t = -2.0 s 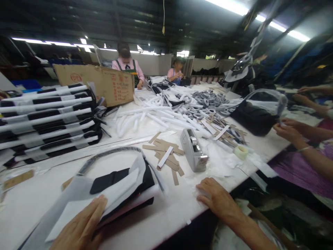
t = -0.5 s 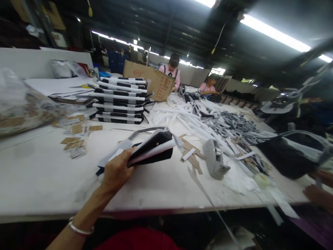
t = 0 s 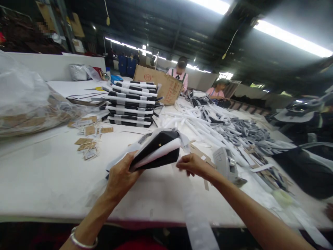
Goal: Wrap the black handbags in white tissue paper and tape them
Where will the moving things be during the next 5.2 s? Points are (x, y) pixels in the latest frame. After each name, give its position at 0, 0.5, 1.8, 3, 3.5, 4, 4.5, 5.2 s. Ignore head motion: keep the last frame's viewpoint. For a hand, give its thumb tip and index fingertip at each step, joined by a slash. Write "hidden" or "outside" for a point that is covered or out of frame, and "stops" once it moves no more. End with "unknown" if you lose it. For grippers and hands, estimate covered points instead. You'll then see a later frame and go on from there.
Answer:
black handbag with white padding: (151, 151) (160, 162) (158, 171) (157, 175) stops
white tissue paper strip: (195, 215) (207, 187) (176, 147) (173, 184) (174, 186) (175, 192) (173, 185) (174, 186)
left hand: (142, 164)/(140, 152) (148, 173)/(157, 165) (156, 184)/(163, 177) (164, 200)/(168, 187) (165, 196)/(172, 182) (165, 196)/(174, 192) (171, 195)/(172, 191) (172, 197)/(170, 192)
right hand: (178, 167)/(181, 172) (175, 141)/(174, 142) (181, 139)/(185, 139) (179, 202)/(173, 204) (181, 204)/(176, 208) (185, 202)/(178, 197) (176, 196)/(173, 194) (179, 199)/(175, 198)

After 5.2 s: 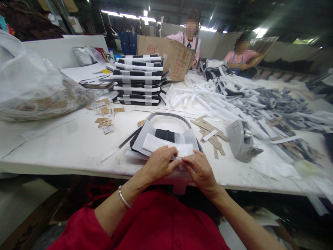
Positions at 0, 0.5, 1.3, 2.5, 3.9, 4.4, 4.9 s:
white tissue paper strip: (181, 153) (180, 153) (179, 152) (180, 151) (187, 185) (180, 146) (179, 140)
left hand: (179, 161)/(178, 157) (174, 163)/(179, 158) (173, 161)/(178, 159) (179, 162)/(182, 158) (179, 162)/(182, 158) (181, 164)/(182, 154) (177, 152)/(179, 152)
right hand: (185, 162)/(182, 161) (184, 163)/(180, 159) (179, 162)/(180, 164) (192, 189)/(182, 183) (191, 182)/(185, 184) (188, 154)/(187, 158) (178, 146)/(181, 150)

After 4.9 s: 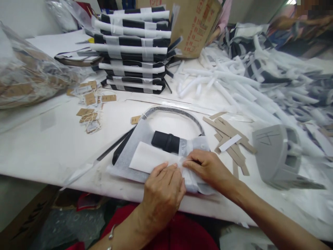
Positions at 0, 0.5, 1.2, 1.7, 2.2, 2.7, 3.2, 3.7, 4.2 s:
white tissue paper strip: (186, 154) (186, 150) (189, 165) (190, 165) (189, 166) (186, 165) (184, 163) (184, 162) (184, 157)
piece of clear tape: hidden hidden hidden outside (267, 175) (191, 176) (184, 156) hidden hidden
left hand: (181, 177)/(184, 177) (185, 190)/(192, 180) (186, 191)/(194, 183) (185, 191)/(194, 182) (185, 191)/(193, 183) (184, 190)/(191, 181) (180, 189)/(189, 178) (182, 190)/(190, 182) (166, 192)/(175, 176)
right hand: (184, 162)/(188, 168) (183, 159)/(189, 163) (328, 168)/(326, 174) outside unknown

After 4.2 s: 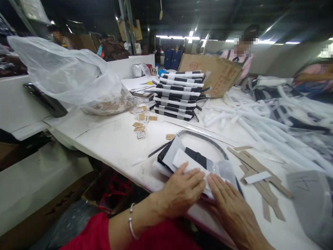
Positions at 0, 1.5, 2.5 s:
black handbag with white padding: (195, 167) (197, 158) (198, 157)
white tissue paper strip: (213, 170) (220, 162) (222, 163)
left hand: (198, 191)/(206, 181) (180, 168)/(186, 156) (177, 165)/(187, 160)
right hand: (214, 198)/(209, 179) (194, 171)/(191, 159) (187, 172)/(190, 156)

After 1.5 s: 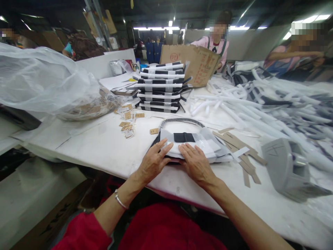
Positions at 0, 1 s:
right hand: (182, 159)/(178, 148) (175, 161)/(176, 146)

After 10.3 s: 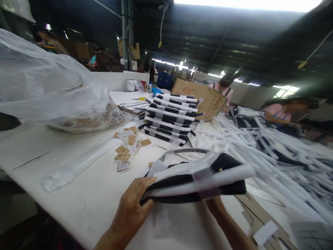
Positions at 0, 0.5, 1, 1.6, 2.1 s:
black handbag with white padding: (193, 179) (192, 168) (189, 176) (189, 191) (183, 190)
white tissue paper strip: (205, 179) (210, 168) (209, 179) (214, 198) (208, 193)
white tissue paper strip: (162, 221) (154, 216) (155, 237) outside (167, 153)
left hand: (146, 195)/(157, 179) (160, 178)/(165, 167) (161, 179)/(168, 169) (167, 203)/(173, 194) (171, 208)/(177, 198)
right hand: (199, 183)/(194, 181) (156, 219)/(148, 205) (166, 227)/(163, 234) (186, 164)/(184, 152) (171, 147)/(171, 147)

